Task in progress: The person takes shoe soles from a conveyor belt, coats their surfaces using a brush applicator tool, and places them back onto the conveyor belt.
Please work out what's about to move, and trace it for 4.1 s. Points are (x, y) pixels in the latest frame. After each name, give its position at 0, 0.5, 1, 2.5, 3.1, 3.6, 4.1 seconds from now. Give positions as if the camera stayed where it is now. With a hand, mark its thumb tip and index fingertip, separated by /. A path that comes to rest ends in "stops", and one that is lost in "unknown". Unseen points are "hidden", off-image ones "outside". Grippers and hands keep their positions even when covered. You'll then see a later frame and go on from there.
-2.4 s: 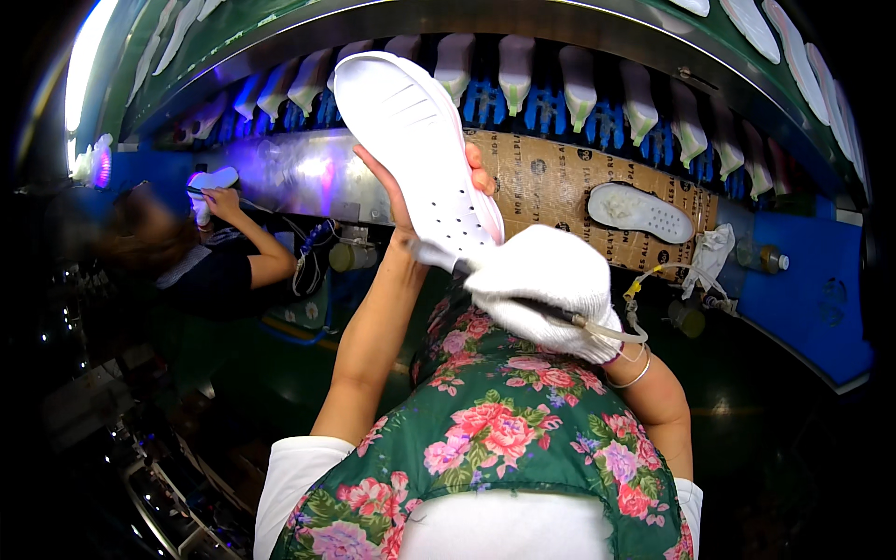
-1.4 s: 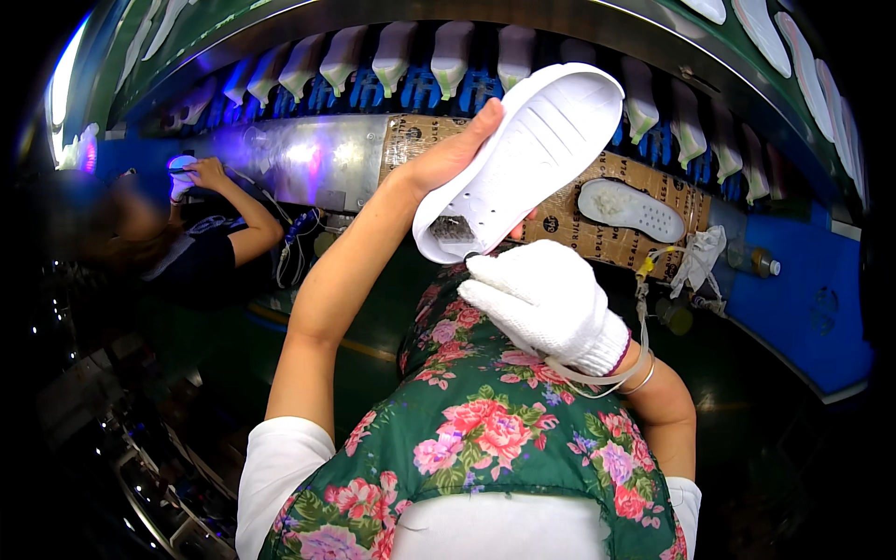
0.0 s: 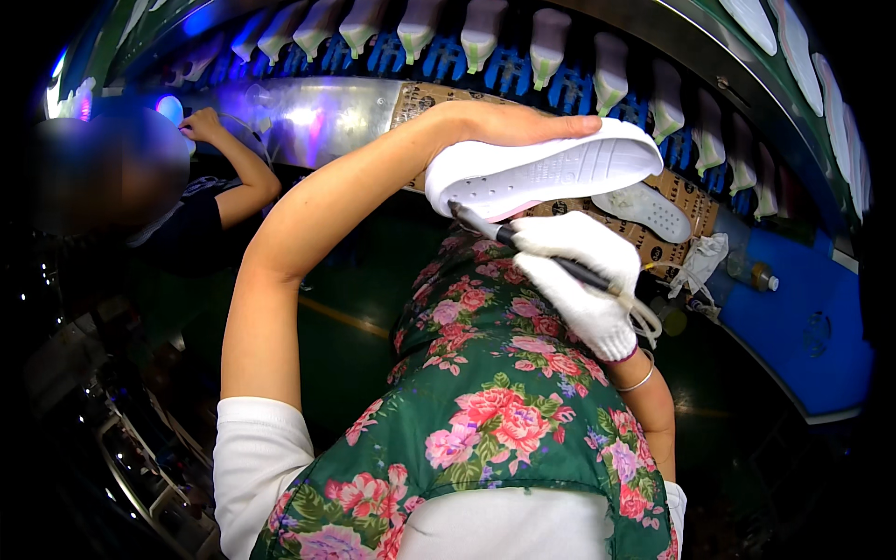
brush applicator with tube: (529, 245) (642, 196) (613, 234) (572, 203) (578, 210) (539, 259) (556, 247)
white shoe sole: (543, 172) (555, 172) (550, 152) (524, 132) (499, 108) (499, 95) (539, 95)
left hand: (606, 134)/(570, 147) (550, 129)/(594, 156) (472, 124)/(541, 120) (448, 130)/(567, 126) (434, 107)/(549, 99) (419, 91)/(554, 97) (430, 75)/(567, 82)
right hand: (527, 262)/(528, 240) (630, 198)/(637, 174) (594, 232)/(604, 210) (555, 208)/(565, 173) (546, 227)/(552, 197) (524, 255)/(522, 239) (533, 261)/(532, 244)

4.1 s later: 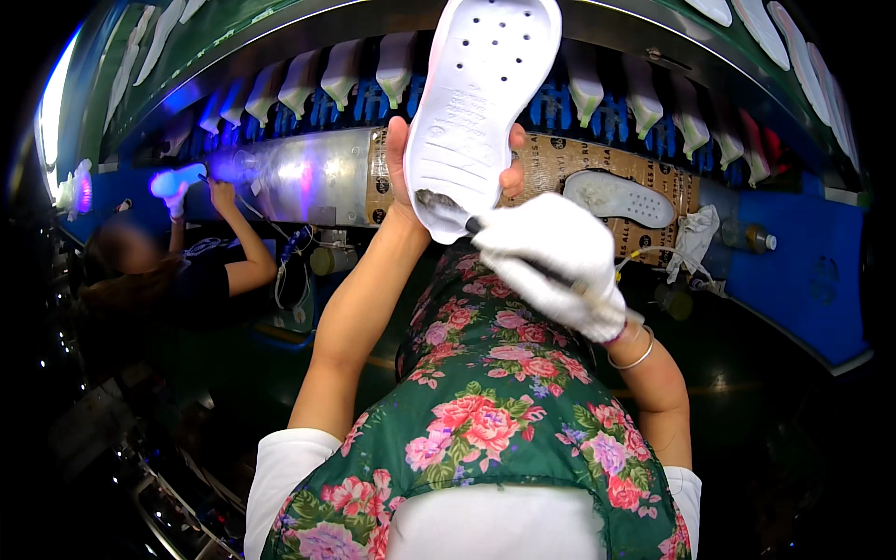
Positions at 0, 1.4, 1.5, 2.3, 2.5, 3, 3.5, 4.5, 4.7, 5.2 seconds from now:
brush applicator with tube: (511, 249) (503, 255) (494, 266) (567, 191) (529, 275) (621, 257) (611, 249) (570, 229) (575, 232) (566, 214)
white shoe sole: (473, 112) (517, 104) (510, 101) (495, 171) (480, 157) (490, 138) (497, 129) outside stops
left hand: (374, 117)/(499, 93) (391, 85)/(529, 93) (390, 87)/(524, 92) (436, 146)/(517, 149) (410, 144)/(503, 143) (382, 153)/(494, 128) (364, 125)/(520, 118) outside outside outside
right hand: (494, 267)/(483, 250) (484, 275)/(477, 258) (481, 276)/(474, 259) (550, 188)/(544, 169) (515, 286)/(509, 261) (629, 261)/(631, 240) (626, 255)/(626, 237) (583, 230)/(580, 214) (589, 234)/(586, 219) (583, 215)/(578, 200)

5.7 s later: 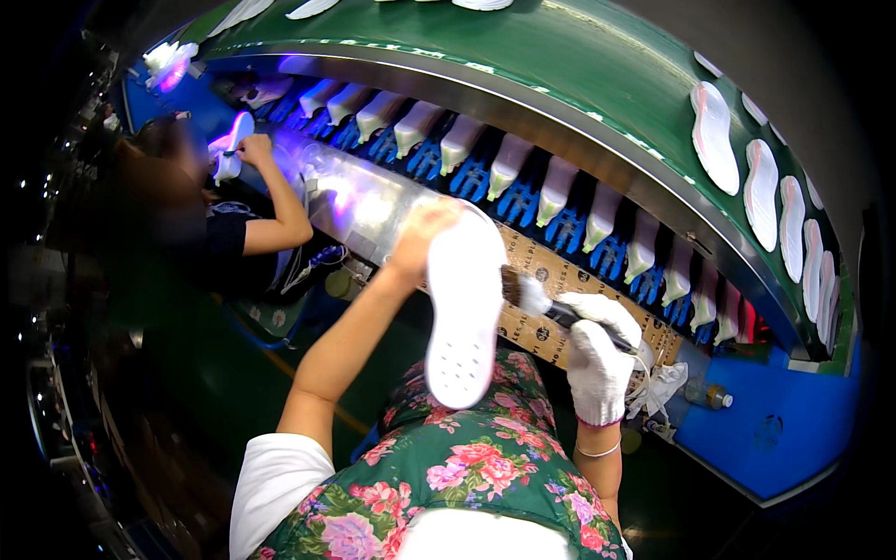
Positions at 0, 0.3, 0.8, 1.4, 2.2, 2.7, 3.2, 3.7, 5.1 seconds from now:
brush applicator with tube: (567, 315) (562, 320) (574, 303) (589, 284) (523, 304) (528, 320) (510, 336) (524, 328) (533, 326)
white shoe sole: (463, 304) (501, 348) (517, 301) (532, 297) (508, 251) (489, 231) (482, 218) (511, 212) (538, 283)
left hand: (457, 213)/(472, 215) (490, 286)/(534, 309) (466, 257)/(550, 273) (481, 255)/(559, 259) (443, 219)/(537, 231) (432, 209)/(529, 243) (420, 193)/(516, 204) (458, 168)/(547, 207) (589, 258)/(558, 262)
right hand: (579, 329)/(579, 310) (554, 333)/(561, 316) (561, 304)/(571, 286) (577, 286)/(587, 271) (520, 315)/(516, 295) (514, 331)/(514, 312) (508, 337)/(505, 323) (510, 342)/(507, 320) (534, 324)/(536, 308)

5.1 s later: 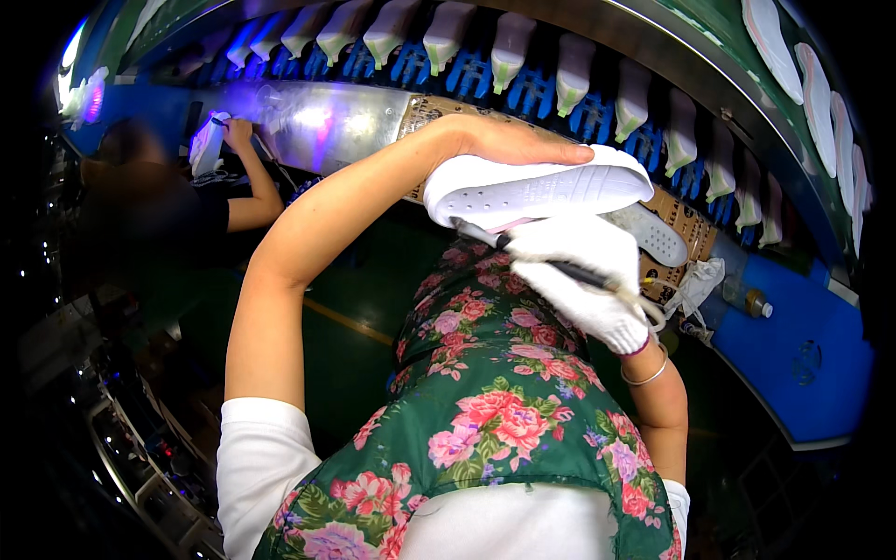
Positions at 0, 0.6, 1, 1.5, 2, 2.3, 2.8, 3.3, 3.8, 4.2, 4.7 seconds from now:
brush applicator with tube: (535, 256) (582, 218) (622, 197) (604, 232) (595, 184) (572, 200) (575, 186) (553, 210) (547, 223) (533, 255) (571, 237)
white shoe sole: (539, 189) (545, 154) (556, 175) (549, 162) (535, 170) (534, 167) (529, 152) (512, 122) (501, 103) (506, 99) (538, 101)
left hand: (601, 158)/(562, 157) (541, 76)/(589, 140) (547, 153)/(576, 153) (485, 149)/(559, 138) (479, 169)/(559, 150) (481, 173)/(562, 161) (481, 148)/(562, 142) (446, 129)/(547, 114) (425, 111)/(549, 106) (427, 104)/(551, 103) (436, 99)/(555, 91)
right hand: (536, 252)/(536, 233) (607, 218)/(603, 195) (608, 199)/(614, 178) (587, 234)/(597, 210) (577, 207)/(587, 173) (562, 209)/(573, 175) (562, 198)/(574, 168) (546, 214)/(551, 188) (538, 228)/(540, 205) (529, 254)/(525, 235) (544, 254)/(549, 230)

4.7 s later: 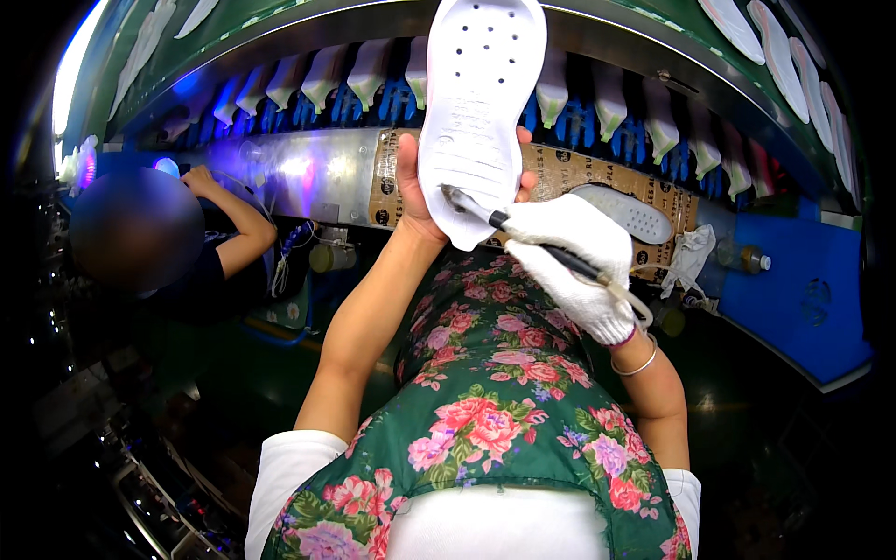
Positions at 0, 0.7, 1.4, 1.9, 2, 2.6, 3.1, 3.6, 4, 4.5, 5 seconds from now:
brush applicator with tube: (532, 239) (500, 303) (495, 298) (512, 276) (541, 236) (652, 240) (589, 242) (559, 233) (553, 225) (517, 222) (466, 220)
white shoe sole: (476, 115) (536, 136) (546, 136) (520, 132) (506, 140) (540, 120) outside stops
white shoe sole: hidden hidden hidden hidden hidden hidden hidden outside (392, 215) (468, 244) (467, 219)
left hand: (384, 133)/(498, 102) (414, 127)/(537, 133) (422, 131)/(545, 121) (413, 116)/(522, 119) (430, 117)/(516, 123) (429, 125)/(560, 98) outside outside (319, 139)/(344, 124) (414, 208)/(508, 241) (411, 188)/(491, 174)
right hand: (510, 261)/(508, 236) (496, 305)/(484, 288) (491, 304)/(478, 288) (503, 274)/(497, 253) (527, 249)/(524, 229) (649, 249)/(655, 228) (587, 241)/(593, 226) (560, 234)/(562, 217) (556, 234)/(556, 211) (505, 231)/(510, 207) (468, 216)/(450, 199)

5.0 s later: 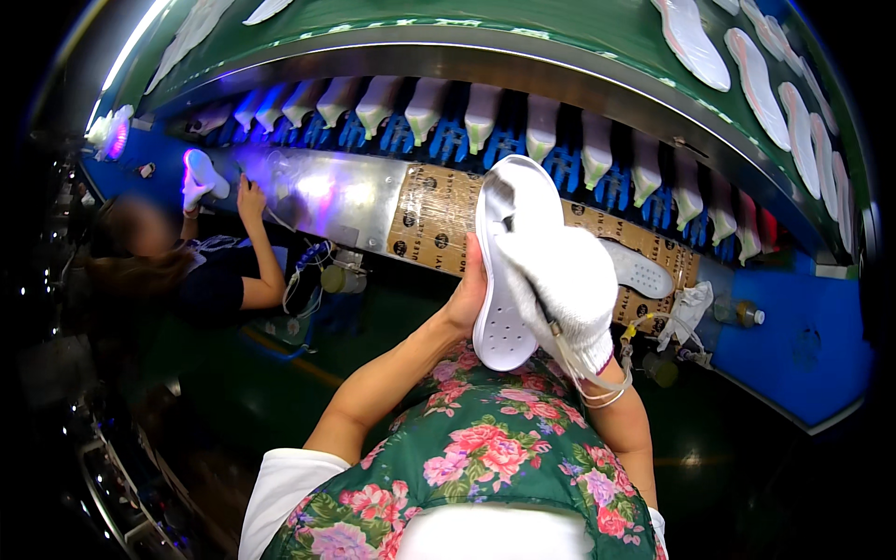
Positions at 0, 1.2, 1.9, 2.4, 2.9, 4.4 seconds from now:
brush applicator with tube: (524, 266) (483, 290) (476, 280) (466, 305) (465, 303) (527, 233)
white shoe sole: (510, 263) (431, 187) (428, 173) (478, 179) (499, 223) (492, 223)
left hand: (463, 227)/(534, 223) (374, 185)/(481, 183) (363, 164)/(467, 164) (420, 138)/(507, 166) (511, 171)/(516, 208) (485, 224)/(506, 221)
right hand: (523, 262)/(515, 245) (472, 294)/(459, 278) (467, 291)/(451, 272) (464, 319)/(445, 302) (463, 312)/(449, 296) (517, 237)/(515, 218)

